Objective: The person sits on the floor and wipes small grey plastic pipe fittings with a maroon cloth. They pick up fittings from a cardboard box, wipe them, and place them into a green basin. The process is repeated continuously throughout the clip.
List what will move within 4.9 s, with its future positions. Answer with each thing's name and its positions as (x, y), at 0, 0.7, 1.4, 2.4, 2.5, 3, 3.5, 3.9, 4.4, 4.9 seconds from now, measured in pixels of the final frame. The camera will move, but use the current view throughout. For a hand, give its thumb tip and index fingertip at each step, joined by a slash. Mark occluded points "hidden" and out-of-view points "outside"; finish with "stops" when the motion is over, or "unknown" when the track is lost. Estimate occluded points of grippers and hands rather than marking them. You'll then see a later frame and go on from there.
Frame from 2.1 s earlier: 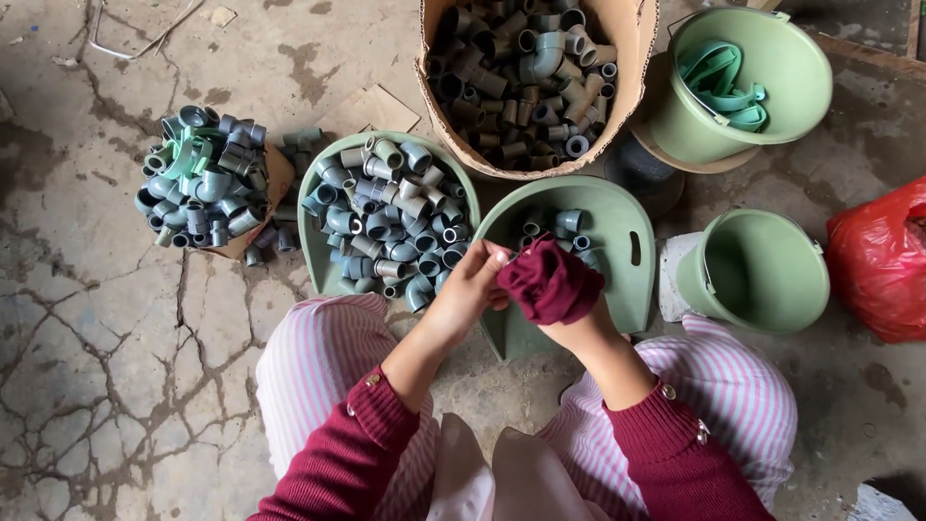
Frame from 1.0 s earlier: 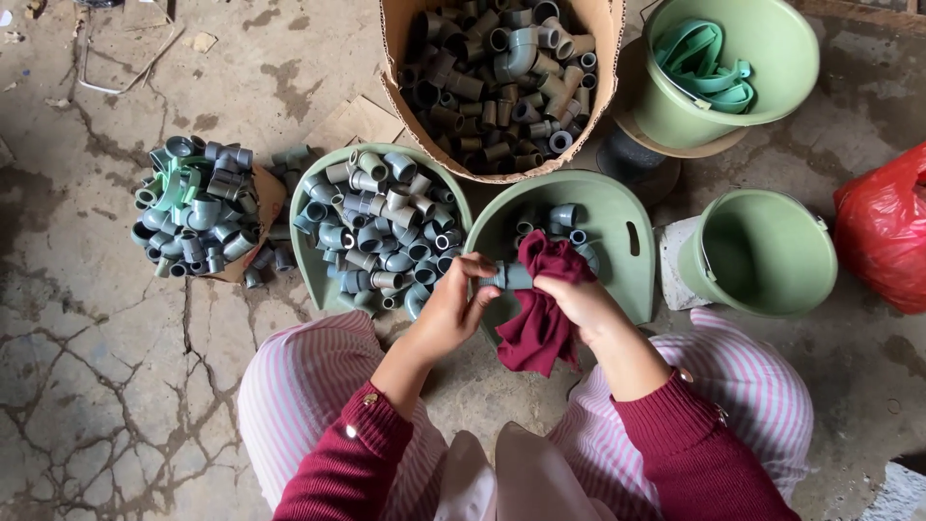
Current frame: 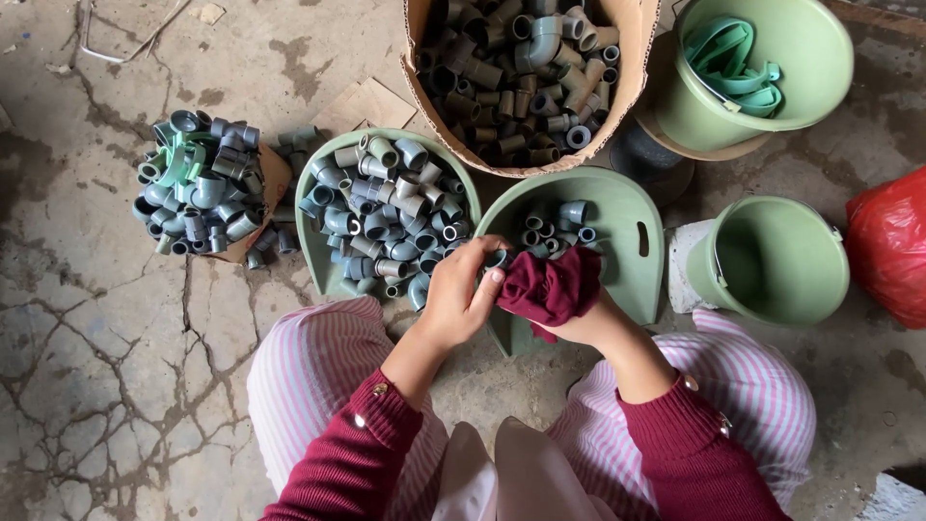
maroon cloth: (551, 287) (529, 301) (541, 295) (567, 282) (569, 280) (552, 294) (582, 263) (639, 223) (682, 182) (652, 169)
small blue-grey pipe fitting: (498, 260) (486, 276) (487, 285) (514, 283) (515, 281) (500, 261) (532, 254) (527, 235) (584, 251) (584, 251)
left hand: (500, 270)/(509, 243) (468, 280)/(483, 259) (481, 256)/(472, 296) (499, 261)/(483, 299) (499, 259)/(484, 298) (484, 256)/(489, 281) (531, 266)/(511, 249) (516, 255)/(497, 237) (555, 222)/(530, 213) (559, 103)/(560, 97)
right hand: (502, 287)/(523, 265) (499, 275)/(497, 263) (500, 285)/(535, 272) (518, 255)/(543, 243) (517, 252)/(540, 238) (481, 253)/(504, 238) (535, 244)/(548, 230) (628, 189)/(638, 185) (704, 169)/(698, 162) (657, 155)/(655, 150)

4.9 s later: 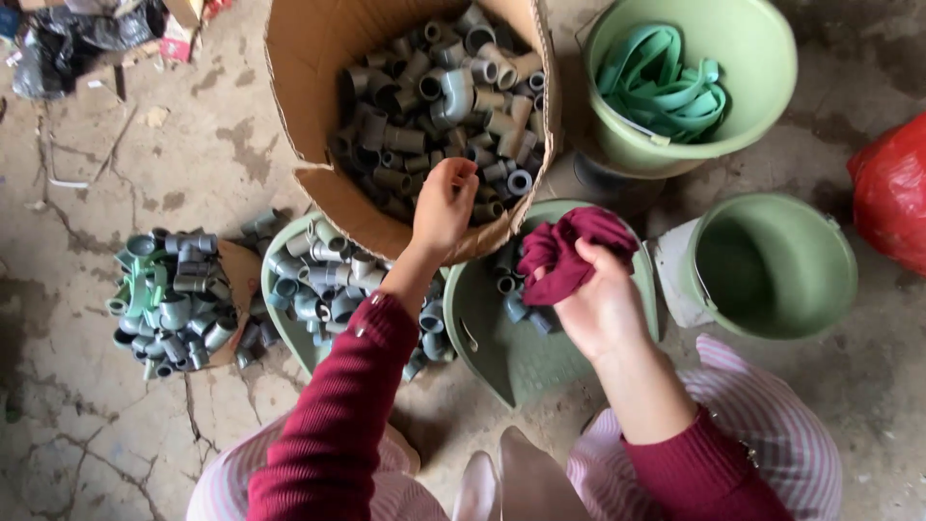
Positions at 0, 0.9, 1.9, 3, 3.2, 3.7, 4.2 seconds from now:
maroon cloth: (572, 250) (529, 265) (473, 443) (488, 392) (478, 399) (480, 418) (450, 439)
large blue-grey pipe elbow: (453, 95) (451, 169) (453, 434) (436, 424) (431, 436) (421, 425) (430, 415)
left hand: (471, 177)/(472, 168) (447, 179)/(442, 142) (419, 415)/(413, 381) (389, 463)/(420, 408) (370, 481)/(413, 418) (371, 416)/(409, 410) (337, 410)/(379, 403)
right hand: (573, 236)/(572, 227) (585, 232)/(528, 239) (460, 409)/(453, 401) (447, 388)/(467, 370) (443, 401)/(457, 378) (442, 423)/(448, 398) (443, 385)/(429, 378)

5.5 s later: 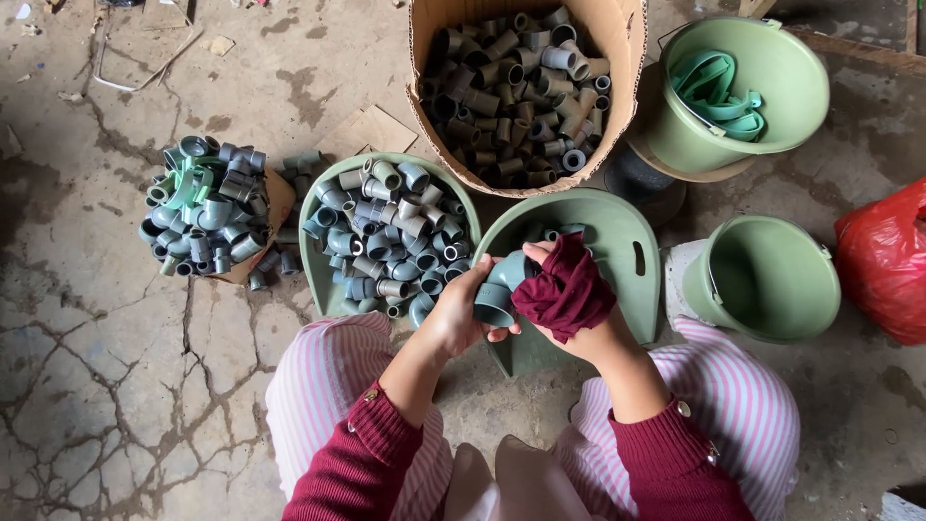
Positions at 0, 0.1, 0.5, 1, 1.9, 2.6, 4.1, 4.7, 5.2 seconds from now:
maroon cloth: (564, 291) (560, 294) (552, 289) (578, 270) (564, 275) (544, 316) (569, 274) (585, 250) (531, 303)
large blue-grey pipe elbow: (502, 288) (502, 289) (501, 294) (520, 272) (491, 253) (518, 313) (517, 264) (476, 242) (493, 253)
left hand: (489, 256)/(516, 267) (488, 259)/(515, 266) (487, 270)/(507, 252) (510, 271)/(508, 225) (461, 248)/(474, 224) (463, 312)/(484, 262) (542, 313)/(516, 269) (494, 285)/(461, 257) (490, 296)/(466, 272)
right hand: (528, 305)/(522, 248) (526, 300)/(525, 247) (521, 278)/(530, 246) (556, 244)/(565, 240) (536, 276)/(536, 250) (533, 261)/(511, 288) (510, 294)/(513, 303) (561, 254)/(561, 238) (516, 283)/(518, 285)

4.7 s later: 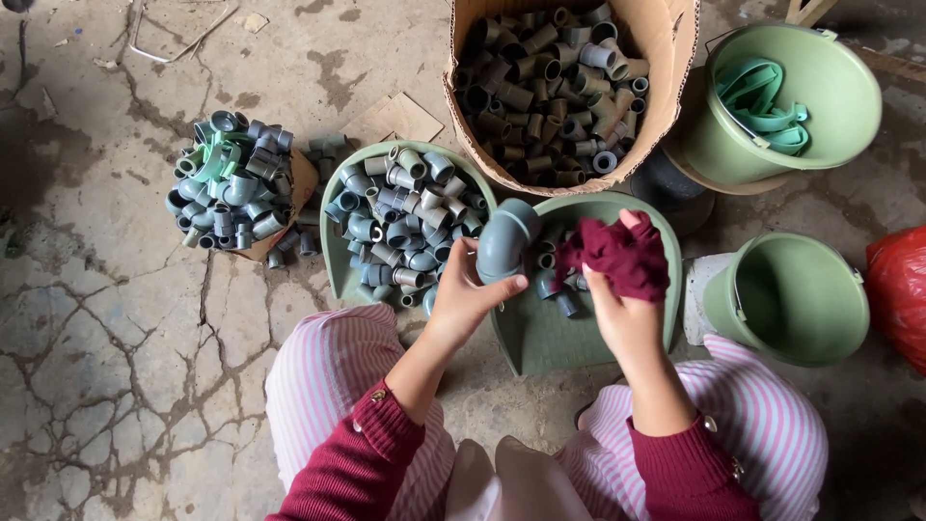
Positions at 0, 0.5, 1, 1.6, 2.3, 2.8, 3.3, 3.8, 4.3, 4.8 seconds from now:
maroon cloth: (619, 256) (557, 306) (538, 280) (585, 268) (598, 299) (590, 295) (579, 366) (556, 311) (537, 313) (685, 206)
large blue-grey pipe elbow: (505, 240) (520, 253) (510, 272) (552, 288) (544, 318) (552, 303) (540, 323) (484, 265) (507, 271) (534, 285)
left hand: (520, 285)/(488, 254) (513, 295)/(491, 269) (529, 303)/(506, 278) (549, 324)/(531, 269) (532, 320)/(542, 325) (543, 280)/(556, 333) (539, 365)/(532, 303) (494, 296)/(470, 247) (516, 300)/(511, 302) (543, 292)/(533, 299)
right hand: (594, 258)/(595, 243) (542, 284)/(545, 286) (516, 305)/(527, 286) (591, 253)/(584, 246) (547, 321)/(564, 296) (601, 291)/(586, 269) (561, 307)/(549, 308) (543, 274)/(536, 293) (525, 276)/(539, 300) (668, 203)/(678, 205)

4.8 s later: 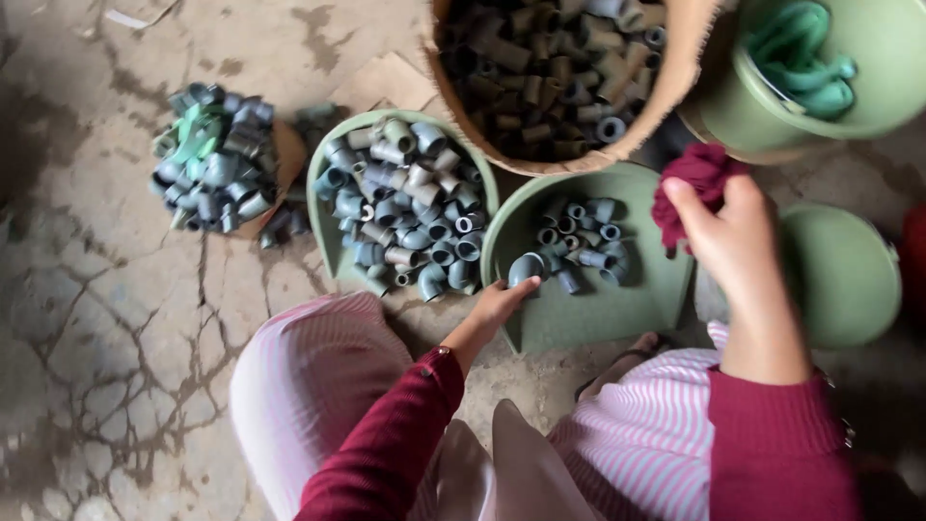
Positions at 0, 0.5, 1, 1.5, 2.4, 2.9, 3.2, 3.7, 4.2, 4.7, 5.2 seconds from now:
maroon cloth: (693, 188) (704, 161) (698, 147) (654, 135) (631, 126) (558, 284) (589, 287) (536, 296) (551, 305) (551, 315) (597, 311)
large blue-grey pipe elbow: (527, 271) (601, 227) (645, 206) hidden hidden hidden hidden hidden hidden hidden hidden
olive-grey straight pipe coupling: hidden hidden hidden hidden (580, 124) (502, 297) (495, 285) (503, 279) (517, 291) (511, 311) (505, 274)
left hand: (536, 279)/(528, 282) (619, 232)/(582, 245) (541, 202)/(546, 189) (514, 89)/(510, 90) (587, 127)/(597, 123) (524, 319)/(519, 273) (473, 277)/(472, 259) (499, 287)/(500, 263) (486, 272)/(520, 271) (491, 266)/(509, 294) (472, 277)/(459, 261)
right hand: (672, 185)/(684, 186) (682, 157)/(703, 164) (688, 150)/(701, 156) (638, 146)/(651, 140) (597, 166)/(633, 128) (537, 258)/(546, 249) (564, 264)/(568, 237) (515, 275)/(509, 269) (536, 283)/(536, 259) (526, 323)/(537, 337) (602, 309)/(569, 258)

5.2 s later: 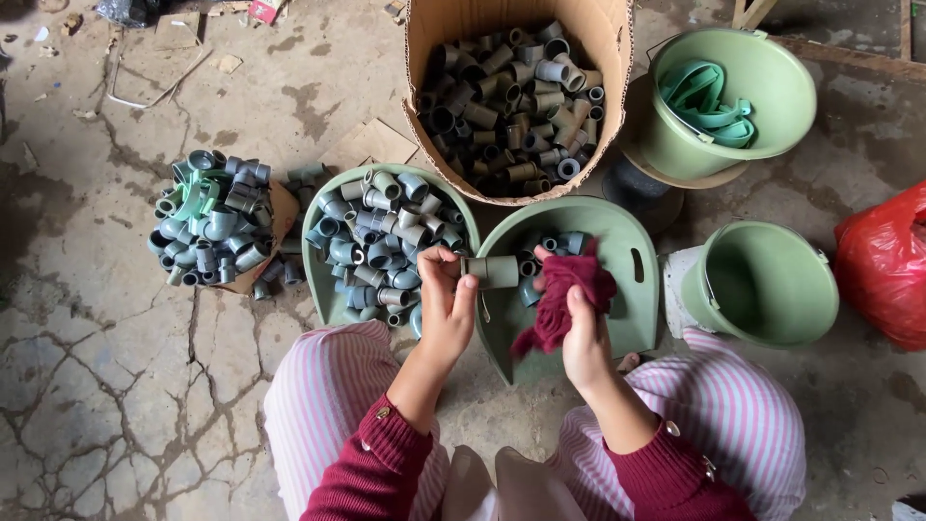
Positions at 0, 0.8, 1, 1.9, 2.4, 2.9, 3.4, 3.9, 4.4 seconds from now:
maroon cloth: (569, 291) (520, 315) (532, 317) (562, 281) (560, 283) (546, 327) (578, 294) (565, 296) (579, 287)
olive-grey straight pipe coupling: (492, 272) (502, 285) (505, 288) (526, 280) (507, 287) (513, 319) (521, 288) (524, 290) (527, 293)
left hand: (465, 275)/(453, 265) (504, 285)/(498, 303) (497, 284)/(496, 302) (530, 293)/(531, 270) (502, 291)/(502, 280) (500, 289)/(500, 302) (507, 282)/(509, 276) (534, 315)/(528, 313) (503, 291)/(513, 281)
right hand: (572, 286)/(543, 252) (502, 278)/(494, 291) (517, 275)/(518, 303) (551, 248)/(536, 265) (529, 302)/(527, 279) (529, 324)/(544, 299) (591, 263)/(586, 272) (549, 278)/(547, 282) (576, 327)/(592, 282)

